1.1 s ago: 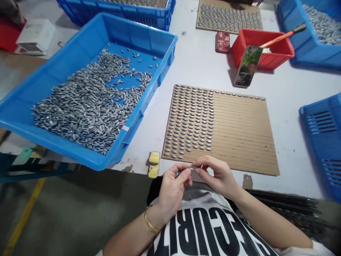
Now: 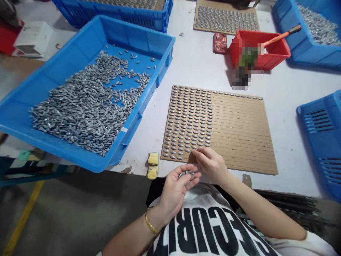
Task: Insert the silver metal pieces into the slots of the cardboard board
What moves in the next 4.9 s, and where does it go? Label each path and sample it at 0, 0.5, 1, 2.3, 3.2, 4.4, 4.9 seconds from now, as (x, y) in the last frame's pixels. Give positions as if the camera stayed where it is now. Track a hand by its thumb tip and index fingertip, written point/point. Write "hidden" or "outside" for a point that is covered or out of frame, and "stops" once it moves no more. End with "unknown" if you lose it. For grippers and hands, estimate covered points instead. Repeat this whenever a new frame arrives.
small handful of silver metal pieces: (184, 176) (184, 177) (190, 174) (186, 174) (184, 181) (190, 181) (182, 183)
left hand: (192, 174)/(192, 168) (180, 162)/(190, 159) (199, 176)/(197, 167) (194, 170)/(191, 164) (187, 168)/(190, 162) (194, 170)/(198, 165) (186, 173)/(189, 165)
right hand: (199, 157)/(192, 155) (201, 159)/(194, 153) (208, 171)/(204, 167) (208, 163)/(200, 156) (217, 159)/(210, 156) (202, 174)/(195, 172) (198, 164)/(190, 162)

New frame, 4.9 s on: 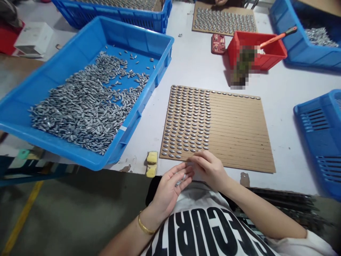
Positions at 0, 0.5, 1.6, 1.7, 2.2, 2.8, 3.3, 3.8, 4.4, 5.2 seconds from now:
small handful of silver metal pieces: (180, 181) (177, 184) (187, 189) (187, 190) (189, 184) (182, 176) (182, 184) (182, 182) (185, 182) (189, 182)
left hand: (185, 171)/(188, 164) (183, 173)/(186, 167) (185, 165)/(200, 165) (184, 163)/(201, 165) (194, 172)/(199, 174) (188, 176)/(186, 167) (188, 170)/(190, 168) (185, 169)/(185, 167) (198, 174)/(200, 172) (190, 167)/(197, 171)
right hand: (196, 162)/(189, 160) (190, 160)/(184, 156) (189, 183)/(187, 183) (190, 183)/(189, 184) (200, 177)/(192, 173) (201, 164)/(193, 159) (197, 162)/(190, 156) (197, 161)/(190, 155) (203, 179)/(195, 176) (204, 161)/(198, 157)

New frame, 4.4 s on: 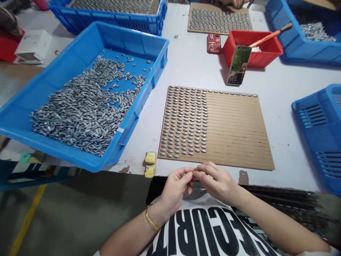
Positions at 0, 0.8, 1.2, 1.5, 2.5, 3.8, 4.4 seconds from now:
small handful of silver metal pieces: (183, 181) (187, 181) (186, 178) (189, 180) (189, 179) (182, 186) (174, 188)
left hand: (195, 173)/(197, 171) (188, 166)/(195, 170) (183, 161)/(194, 163) (183, 159)/(195, 158) (195, 166)/(197, 165) (188, 170)/(189, 168) (179, 172)/(180, 172)
right hand: (201, 178)/(193, 176) (202, 161)/(195, 156) (205, 162)/(197, 157) (193, 178)/(185, 172) (213, 164)/(206, 162) (196, 172)/(191, 173) (189, 166)/(182, 162)

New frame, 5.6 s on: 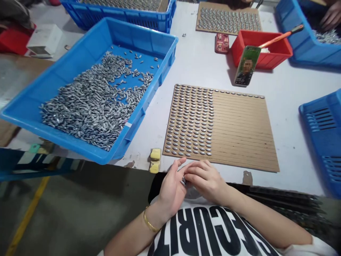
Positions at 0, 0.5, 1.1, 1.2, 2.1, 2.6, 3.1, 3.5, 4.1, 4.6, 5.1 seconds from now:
small handful of silver metal pieces: (184, 181) (184, 185) (182, 180) (182, 179) (189, 184) (187, 178) (191, 174) (193, 179) (193, 178) hidden hidden
left hand: (177, 161)/(186, 160) (182, 167)/(188, 166) (179, 163)/(184, 162) (179, 163)/(184, 161) (188, 165)/(192, 165) (183, 160)/(189, 159) (182, 152)/(192, 154) (189, 162)/(196, 164) (190, 161)/(195, 162) (201, 140)/(209, 142) (216, 126)/(222, 128)
right hand: (191, 179)/(184, 179) (201, 161)/(193, 158) (199, 162)/(192, 158) (200, 162)/(192, 158) (207, 162)/(201, 159) (206, 162)/(198, 158) (198, 180)/(192, 176) (213, 165)/(209, 162) (211, 162)/(204, 158) (214, 164)/(207, 157) (221, 145)/(219, 146)

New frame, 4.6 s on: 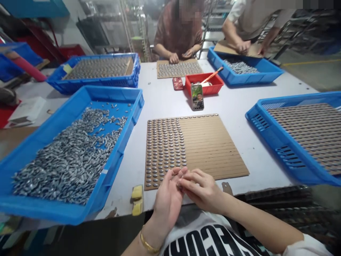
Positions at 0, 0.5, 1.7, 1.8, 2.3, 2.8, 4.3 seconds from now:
left hand: (172, 170)/(179, 170) (179, 155)/(186, 154) (172, 154)/(172, 153) (175, 149)/(175, 148) (168, 141)/(169, 142) (153, 132)/(154, 132) unknown
right hand: (188, 190)/(179, 185) (188, 170)/(186, 171) (188, 131)/(186, 132) (188, 125)/(185, 126) (183, 120)/(181, 122) (184, 118)/(180, 119) (204, 124)/(200, 118)

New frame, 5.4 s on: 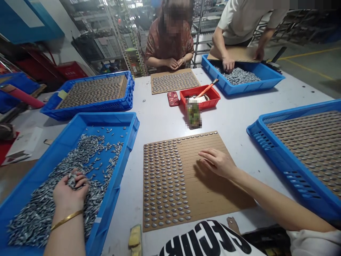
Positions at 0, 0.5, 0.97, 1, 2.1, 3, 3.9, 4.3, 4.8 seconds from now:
large handful of silver metal pieces: hidden (72, 186) (94, 177) (104, 177) (179, 179) stops
oval silver metal piece: hidden hidden hidden hidden (182, 164) (183, 147) (183, 141) stops
right hand: (203, 161)/(197, 155) (197, 165)/(193, 162) (188, 170)/(182, 164) (187, 170)/(180, 163) (185, 166)/(185, 168) (187, 148)/(185, 149) (186, 141)/(185, 144) (186, 143)/(183, 143) (183, 174)/(176, 171)

